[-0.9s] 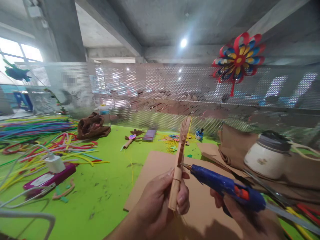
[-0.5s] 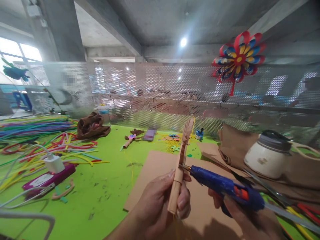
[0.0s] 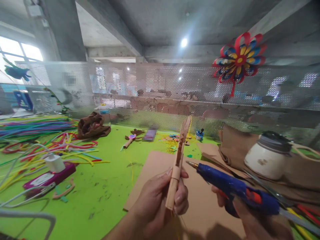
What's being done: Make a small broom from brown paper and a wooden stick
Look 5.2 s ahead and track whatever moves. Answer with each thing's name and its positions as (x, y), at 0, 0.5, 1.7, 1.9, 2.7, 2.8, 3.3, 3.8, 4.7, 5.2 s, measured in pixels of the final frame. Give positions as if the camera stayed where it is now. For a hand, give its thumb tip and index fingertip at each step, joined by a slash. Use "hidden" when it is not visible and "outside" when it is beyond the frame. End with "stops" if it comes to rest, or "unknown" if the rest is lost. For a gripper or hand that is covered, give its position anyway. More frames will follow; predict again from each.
small brown paper broom: (178, 165) (175, 155) (186, 158) (185, 157) (180, 157) (180, 157) (181, 159) (182, 159) stops
blue hot glue gun: (235, 190) (208, 172) (202, 173) (199, 172) stops
left hand: (173, 170)/(186, 177) (174, 168)/(183, 177) (191, 178)/(184, 185) (187, 176)/(184, 183) (188, 177)/(186, 179) (187, 176)/(186, 178) (191, 179)/(186, 182) (190, 181)/(186, 183) (192, 182)/(188, 181) (191, 182)/(188, 182)
right hand: (230, 195)/(222, 193) (208, 175)/(204, 171) (204, 174)/(197, 162) (201, 176)/(196, 170) (190, 187)/(183, 185) (191, 189)/(183, 187) (194, 194)/(185, 193) (194, 190)/(186, 192) (194, 195)/(187, 195) (195, 195)/(187, 195)

